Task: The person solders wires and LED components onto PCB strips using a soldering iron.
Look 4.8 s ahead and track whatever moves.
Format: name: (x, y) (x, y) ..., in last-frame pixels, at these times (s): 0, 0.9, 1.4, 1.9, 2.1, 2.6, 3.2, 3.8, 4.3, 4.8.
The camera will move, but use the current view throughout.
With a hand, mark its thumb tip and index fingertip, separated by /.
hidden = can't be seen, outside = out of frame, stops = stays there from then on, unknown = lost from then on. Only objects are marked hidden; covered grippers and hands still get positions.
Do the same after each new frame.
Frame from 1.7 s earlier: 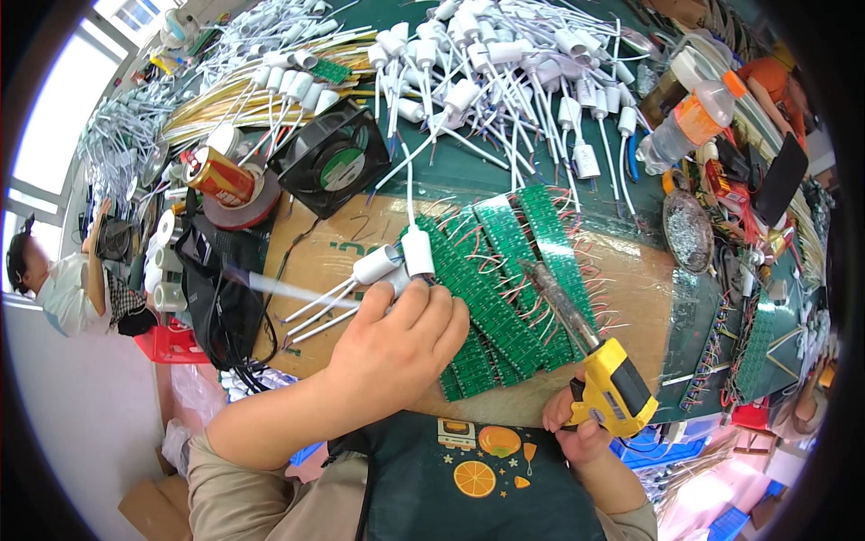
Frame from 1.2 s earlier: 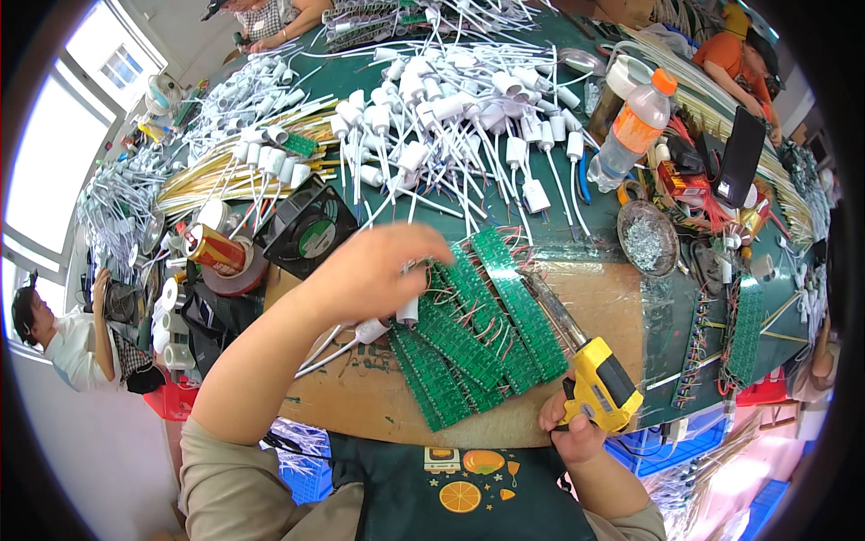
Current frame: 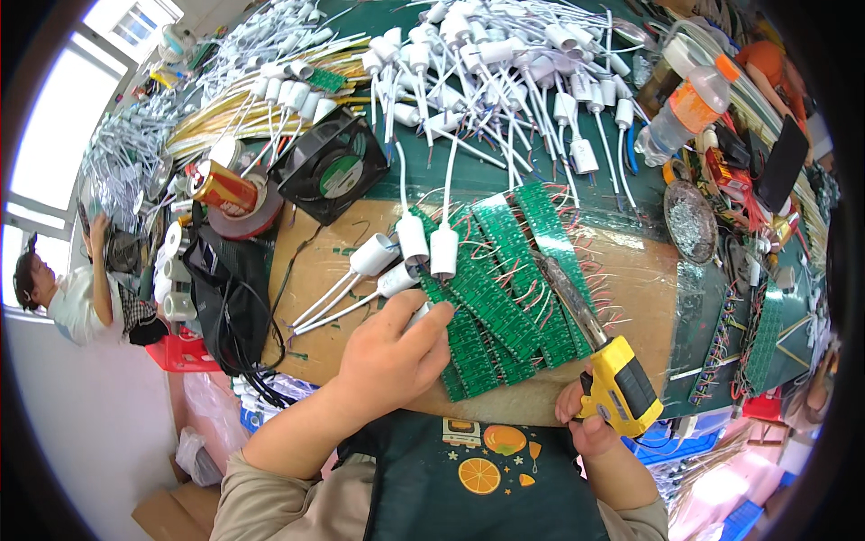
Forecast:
yellow soldering gun: (615, 379) (581, 390) (580, 391) (581, 390) (580, 394) (579, 389) (581, 383) (580, 381) (592, 379) (600, 376)
white lamp socket with cable: (420, 315) (422, 309) (422, 308) (435, 317) stops
left hand: (435, 332)/(449, 306) (449, 317)/(451, 298) (449, 313)/(450, 298) (450, 308)/(446, 301) stops
right hand: (589, 425)/(574, 399) (556, 441)/(551, 422) (554, 442)/(550, 421) (554, 439)/(551, 424) (546, 439)/(547, 425) (557, 443)/(550, 409) (566, 433)/(550, 414) (559, 438)/(549, 392) (575, 434)/(554, 399) (581, 432)/(566, 369)

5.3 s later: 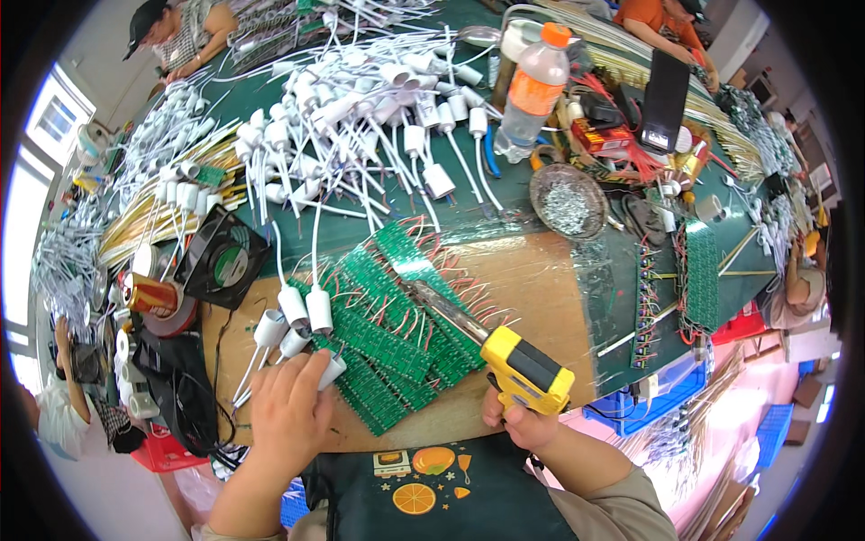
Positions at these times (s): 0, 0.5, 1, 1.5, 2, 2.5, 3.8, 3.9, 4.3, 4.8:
yellow soldering gun: (516, 362) (527, 355) (525, 350) (544, 350) (548, 353) (551, 352) (520, 403) (520, 403) (519, 403) (513, 402)
white lamp socket with cable: (330, 369) (345, 312) (337, 315) stops
white lamp socket with cable: hidden hidden hidden (357, 360) (339, 384) (336, 375) (340, 365) (341, 365) (350, 381) hidden
left hand: (328, 389)/(322, 355) (328, 236)/(350, 219) (356, 171)/(357, 165) (254, 387)/(242, 375) (246, 383)/(224, 360) (231, 416)/(203, 371) (358, 371)/(355, 358) (358, 370)/(355, 357) (361, 367)/(357, 356) (366, 369)/(361, 358)
right hand: (506, 412)/(498, 411) (513, 403)/(498, 372) (513, 401)/(499, 355) (531, 400)/(508, 350) (531, 402)/(511, 349) (533, 401)/(511, 350) (496, 452)/(492, 436) stops

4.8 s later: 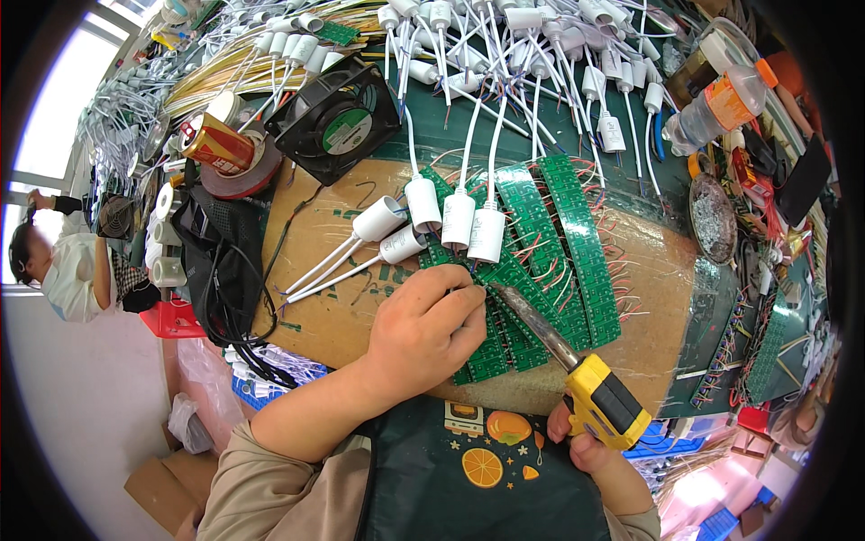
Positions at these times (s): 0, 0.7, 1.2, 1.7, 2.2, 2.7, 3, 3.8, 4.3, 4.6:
yellow soldering gun: (600, 394) (597, 388) (599, 389) (600, 389) (603, 390) (597, 383) (602, 385) (642, 356) (653, 356) (657, 352)
left hand: (475, 307)/(480, 294) (473, 306)/(481, 293) (473, 306)/(480, 292) (472, 308)/(483, 295) (474, 307)/(485, 297) (474, 308)/(484, 296) (474, 308)/(484, 296) (463, 309)/(473, 297) (447, 306)/(459, 278) (512, 159)/(519, 138)
right hand: (566, 443)/(559, 426) (572, 441)/(562, 412) (579, 440)/(562, 422) (576, 447)/(563, 390) (579, 448)/(565, 389) (578, 442)/(562, 392) (584, 436)/(560, 411) (624, 404)/(607, 357) (627, 403)/(614, 347) (632, 400)/(625, 339)

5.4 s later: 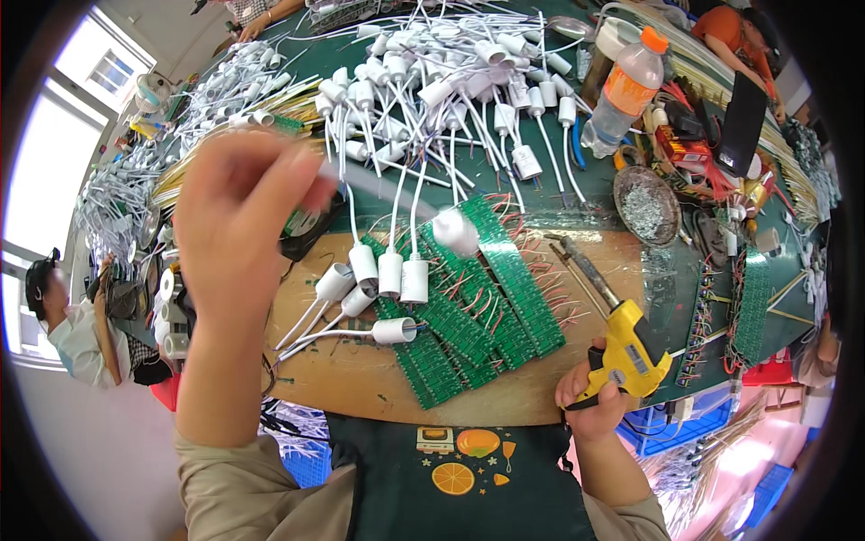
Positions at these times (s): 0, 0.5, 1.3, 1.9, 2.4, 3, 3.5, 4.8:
yellow soldering gun: (630, 341) (622, 342) (589, 387) (553, 390) (551, 388) (718, 349) (678, 316) (599, 378)
white lamp socket with cable: (393, 330) (393, 330) (403, 349) (405, 346) (404, 346) (392, 345) (401, 342) (381, 337)
white lamp socket with cable: (456, 233) (435, 379) (438, 422) (438, 422) (438, 422) (438, 422) (438, 422) (433, 397)
left hand: (307, 164)/(294, 160) (320, 388)/(315, 372) (412, 336)/(406, 329) (412, 337)/(407, 332) (411, 335)/(407, 333) (405, 338)/(403, 337) (413, 332)/(408, 330) (433, 429)/(451, 403)
right hand: (614, 385)/(593, 336) (603, 388)/(584, 335) (563, 442)/(549, 377) (540, 447)/(523, 397) (539, 443)/(523, 398) (679, 382)/(688, 315) (658, 353)/(645, 307) (575, 427)/(562, 359)

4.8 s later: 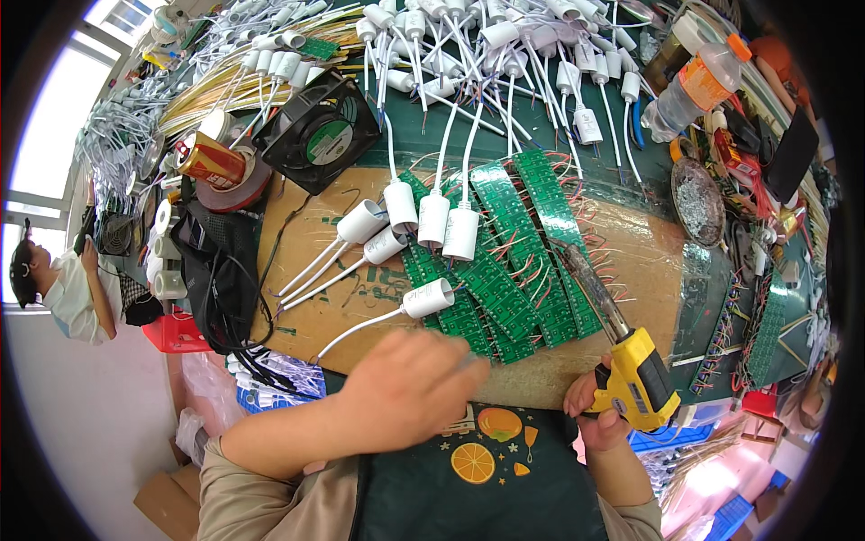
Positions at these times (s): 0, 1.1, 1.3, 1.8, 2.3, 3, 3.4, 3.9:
yellow soldering gun: (637, 373) (597, 398) (595, 392) (608, 378) (611, 371) (616, 374) (611, 392) (604, 393)
left hand: (459, 401)/(487, 376) (451, 345)/(467, 315) (454, 339)/(466, 309) stops
right hand: (608, 420)/(599, 345) (573, 440)/(560, 436) (572, 441)/(560, 423) (595, 430)/(569, 379) (603, 422)/(572, 379) (605, 430)/(575, 376) (592, 447)/(574, 382) (586, 446)/(567, 390)

